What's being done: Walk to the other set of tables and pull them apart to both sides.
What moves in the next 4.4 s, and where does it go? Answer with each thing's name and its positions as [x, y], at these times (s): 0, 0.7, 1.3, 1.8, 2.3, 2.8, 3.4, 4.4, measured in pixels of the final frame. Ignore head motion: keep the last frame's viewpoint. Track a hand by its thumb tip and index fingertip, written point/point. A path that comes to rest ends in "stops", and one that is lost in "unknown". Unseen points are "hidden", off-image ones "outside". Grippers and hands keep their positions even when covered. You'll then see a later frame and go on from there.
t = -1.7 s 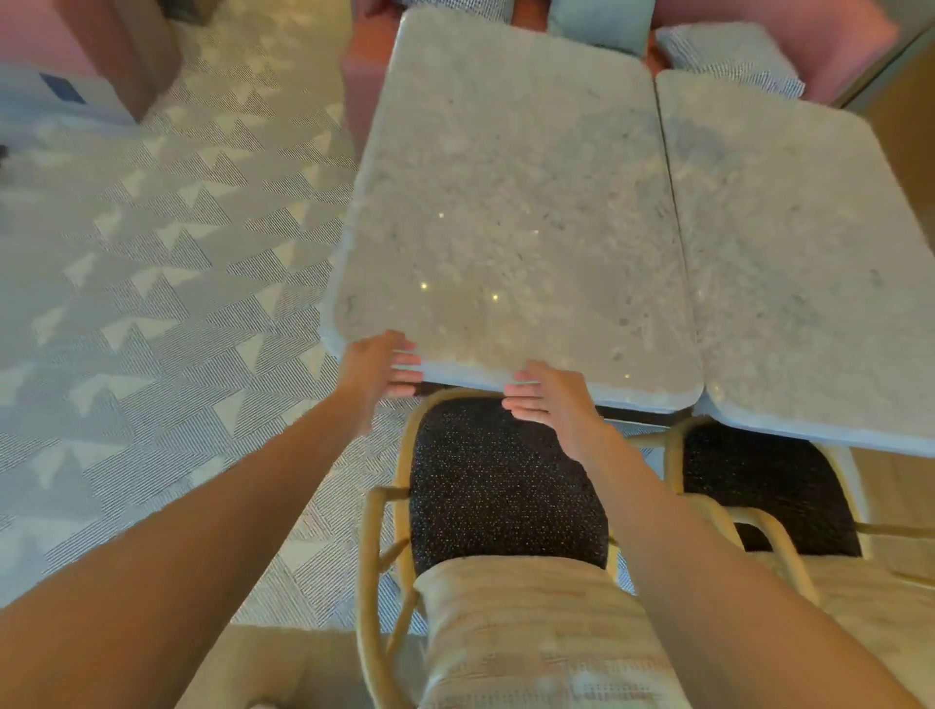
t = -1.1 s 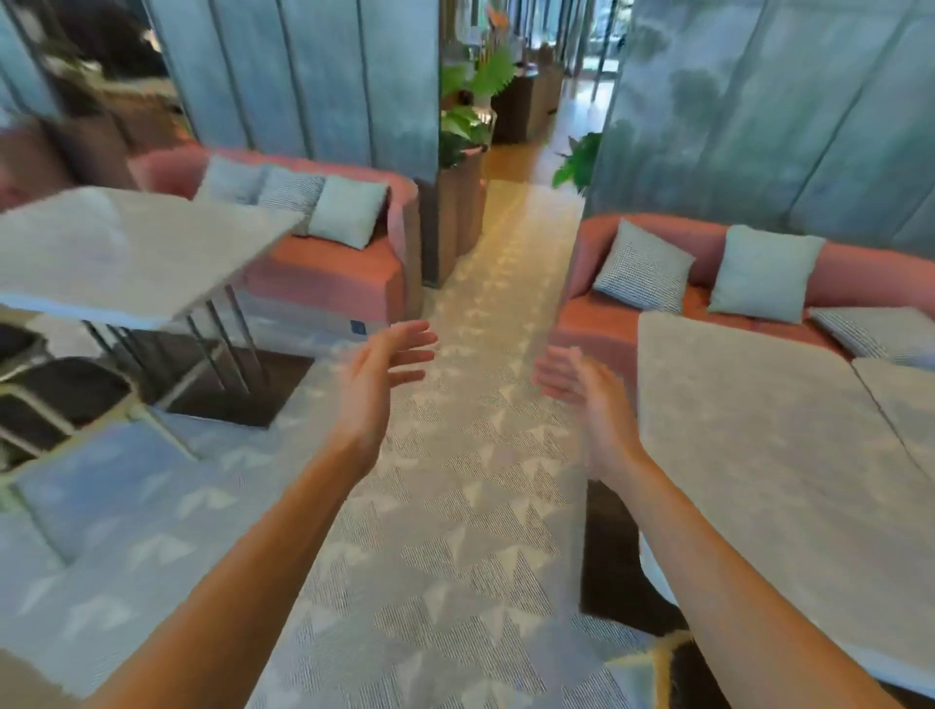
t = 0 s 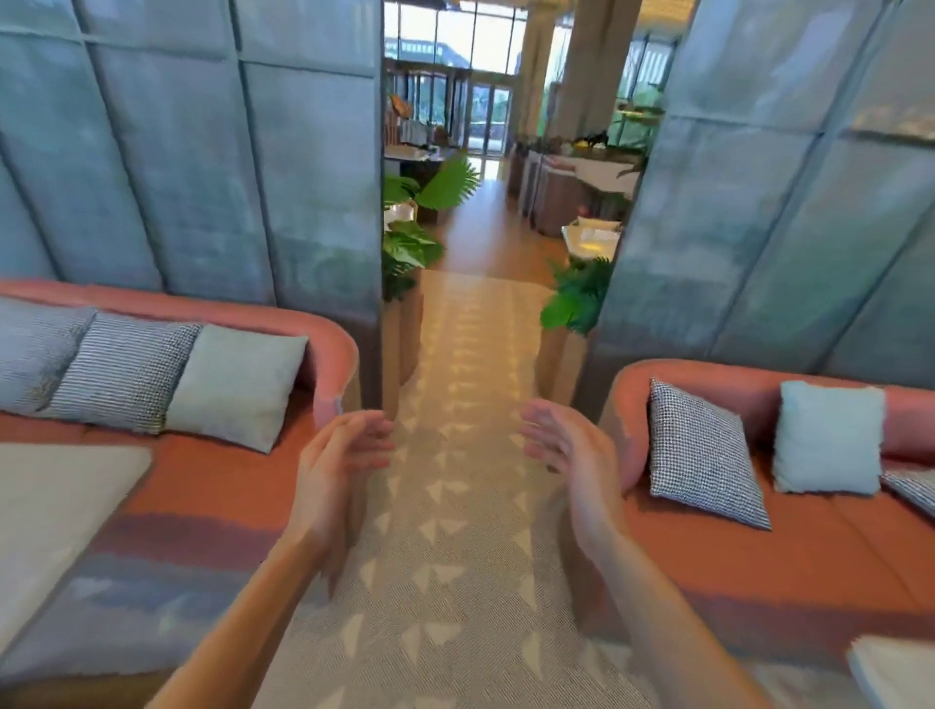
left hand: [362, 420]/[387, 420] [463, 224]/[477, 239] [496, 184]/[504, 186] [492, 177]/[497, 178] [471, 173]/[475, 174] [453, 181]/[456, 181] [428, 197]/[429, 198] [406, 225]/[399, 227]
right hand: [550, 410]/[526, 407] [523, 235]/[514, 233] [532, 191]/[527, 189] [510, 175]/[505, 175] [484, 173]/[480, 173] [464, 176]/[461, 177] [438, 187]/[436, 189] [408, 226]/[402, 225]

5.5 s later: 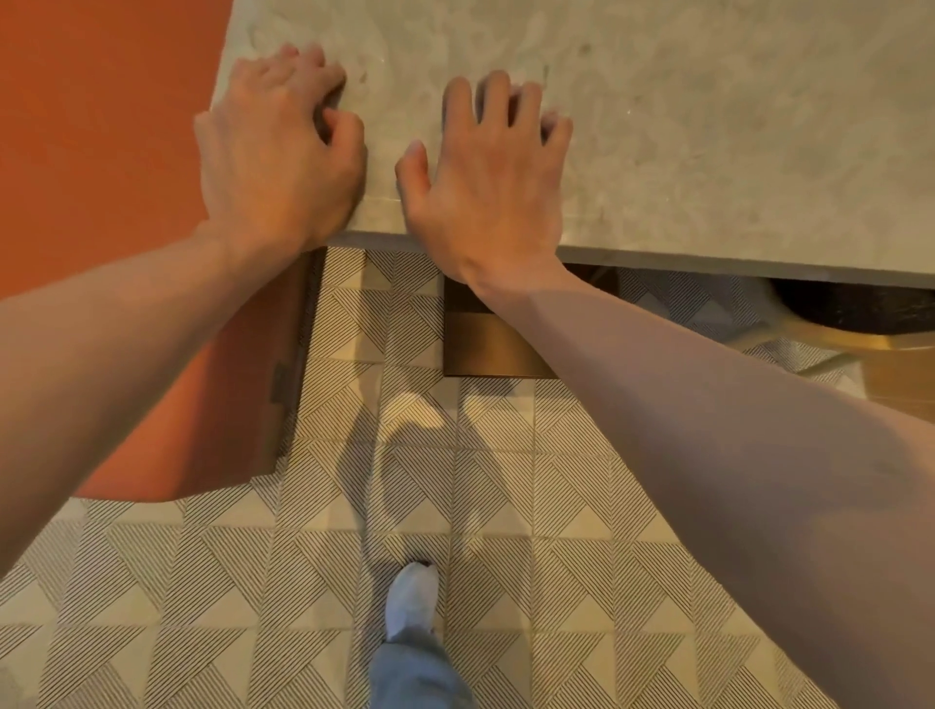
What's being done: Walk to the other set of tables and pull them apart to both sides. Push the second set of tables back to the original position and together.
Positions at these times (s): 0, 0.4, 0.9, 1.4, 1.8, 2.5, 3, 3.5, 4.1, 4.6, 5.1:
beige marble-top table: [614, 95] [658, 62] [874, 8] [896, 125] [864, 109] [779, 115] [707, 71] stops
left hand: [333, 106]/[338, 73] [340, 126]/[329, 91] [817, 201]/[790, 158] outside outside outside outside unknown
right hand: [421, 140]/[465, 105] [420, 150]/[458, 109] outside outside outside outside outside unknown

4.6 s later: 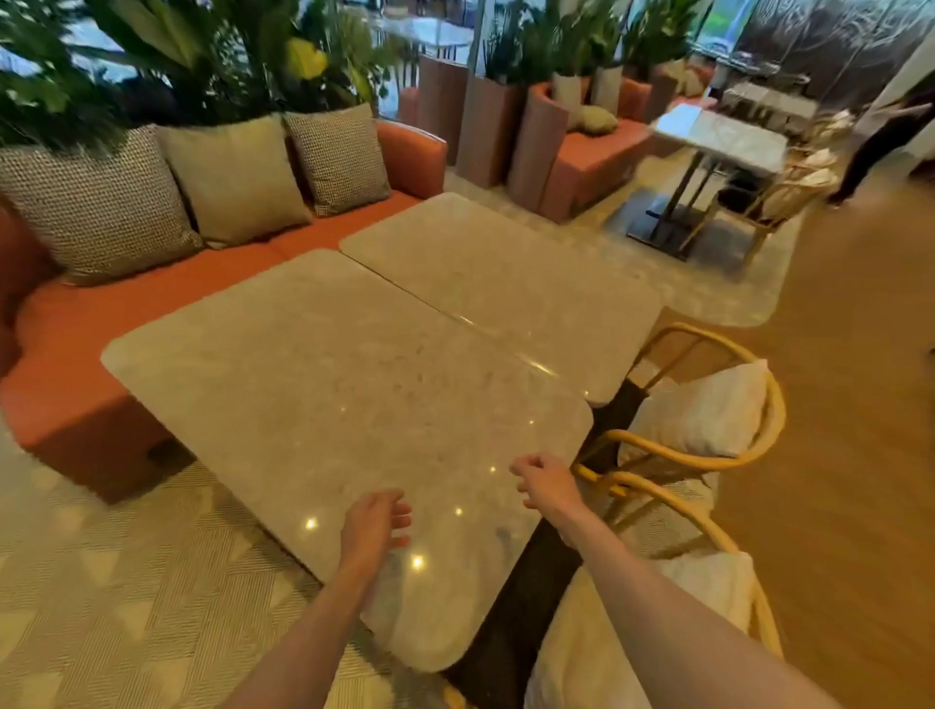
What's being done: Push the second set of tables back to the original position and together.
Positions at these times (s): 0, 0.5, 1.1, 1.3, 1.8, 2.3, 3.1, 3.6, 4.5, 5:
beige marble-top table: [358, 417] [358, 417] [358, 417] [358, 417] [383, 425] [407, 423] [460, 423] [628, 527] hidden hidden
left hand: [398, 496]/[407, 499] [447, 519]/[451, 522] [484, 594]/[491, 598] [494, 597]/[502, 609] [486, 568]/[481, 588] [492, 562]/[481, 576] [517, 569]/[512, 573] outside unknown
right hand: [512, 462]/[512, 467] [542, 485]/[568, 485] [530, 507]/[532, 516] [529, 510]/[534, 519] [541, 480]/[537, 484] [562, 450]/[553, 457] [576, 462]/[568, 464] outside unknown

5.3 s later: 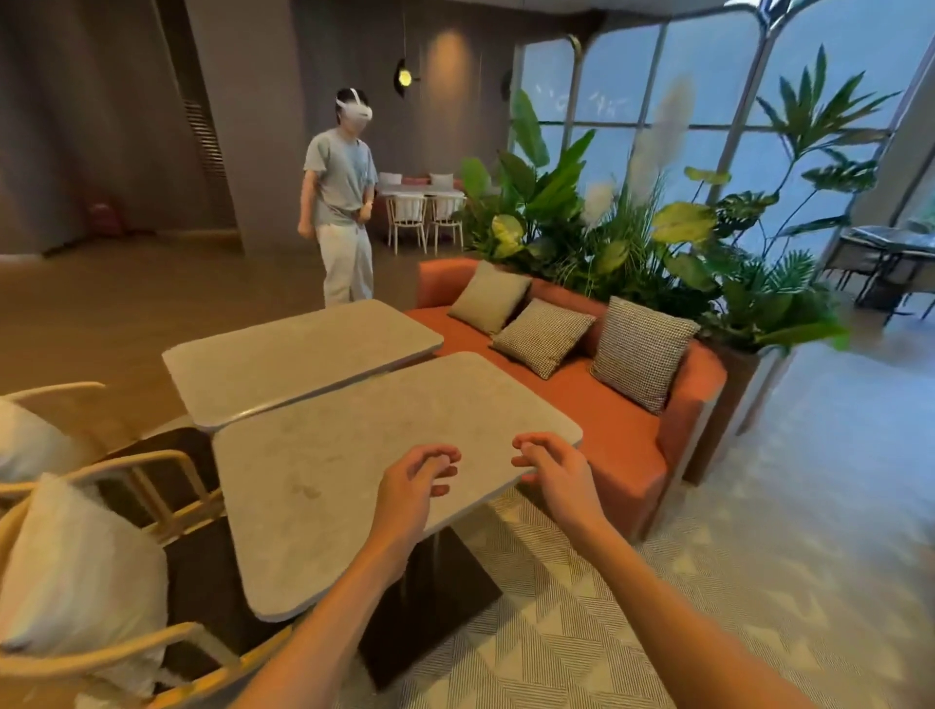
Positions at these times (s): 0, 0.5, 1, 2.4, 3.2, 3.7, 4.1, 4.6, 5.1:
beige marble-top table: [380, 460] [380, 460] [380, 460] [436, 433] [441, 427] [420, 434] [413, 437] [413, 437] [394, 443]
left hand: [439, 458]/[460, 454] [537, 389]/[548, 388] [539, 396]/[544, 397] [517, 427]/[507, 430] [518, 421]/[509, 426] [508, 430]/[500, 428] [456, 482]/[445, 484] [340, 540]/[322, 536] [314, 550]/[305, 538]
right hand: [525, 447]/[512, 445] [574, 383]/[569, 384] [569, 385]/[567, 388] [541, 418]/[535, 411] [541, 413]/[534, 406] [525, 416]/[522, 409] [493, 443]/[485, 436] [407, 498]/[402, 489] [311, 559]/[308, 542]

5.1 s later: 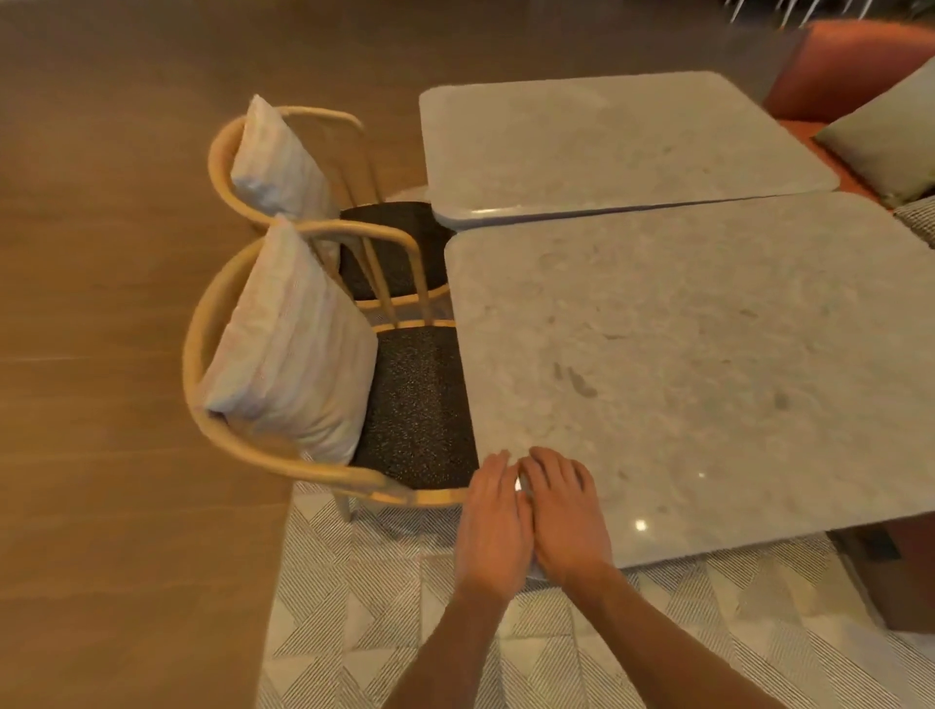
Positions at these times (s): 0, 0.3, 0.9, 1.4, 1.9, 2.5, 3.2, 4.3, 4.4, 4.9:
beige marble-top table: [701, 358] [697, 363] [696, 362] [700, 363] [696, 359] [688, 337] stops
left hand: [529, 495]/[520, 462] [521, 485]/[516, 464] [525, 493]/[519, 463] [528, 487]/[515, 457] [522, 477]/[512, 445] [470, 459]/[479, 421] [181, 177]/[209, 188] [348, 166]/[358, 185] [363, 180]/[371, 198] [479, 266]/[463, 288]
right hand: [520, 503]/[521, 465] [554, 487]/[553, 464] [560, 487]/[558, 467] [560, 482]/[558, 465] [555, 471]/[554, 452] [520, 454]/[534, 437] [329, 239]/[335, 225] [350, 262]/[362, 255] [365, 278]/[379, 274] [484, 357]/[478, 375]

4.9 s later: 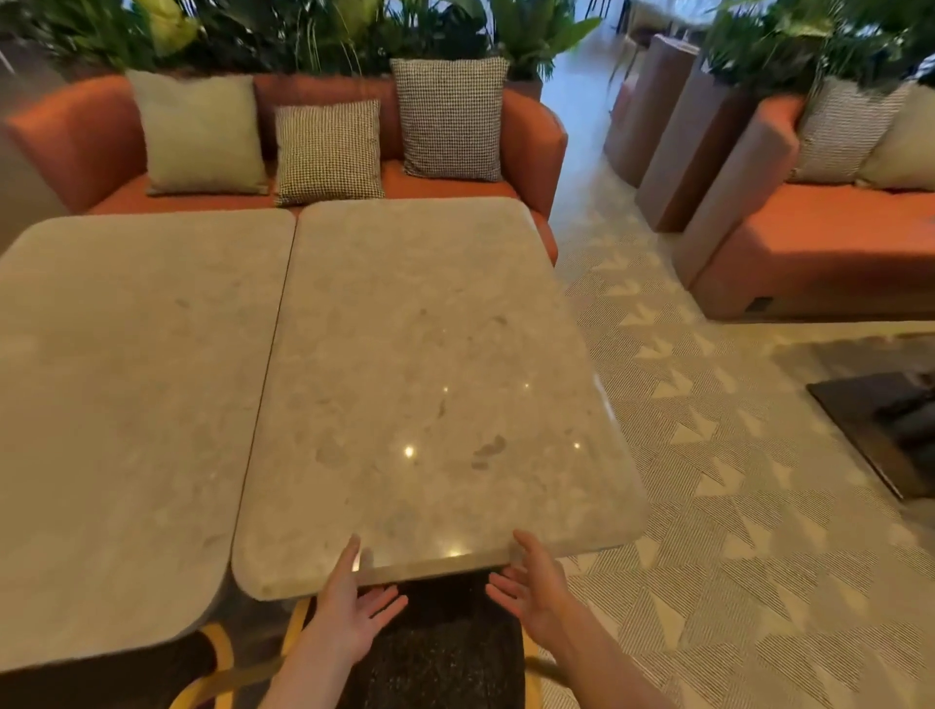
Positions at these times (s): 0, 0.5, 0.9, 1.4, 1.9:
left hand: [369, 539]/[361, 573] [325, 536]/[353, 541] [362, 534]/[360, 542] [358, 547]/[353, 549] [358, 569]/[356, 569]
right hand: [507, 534]/[508, 547] [508, 519]/[506, 524] [517, 521]/[508, 525] [506, 526]/[495, 533] [505, 546]/[495, 556]

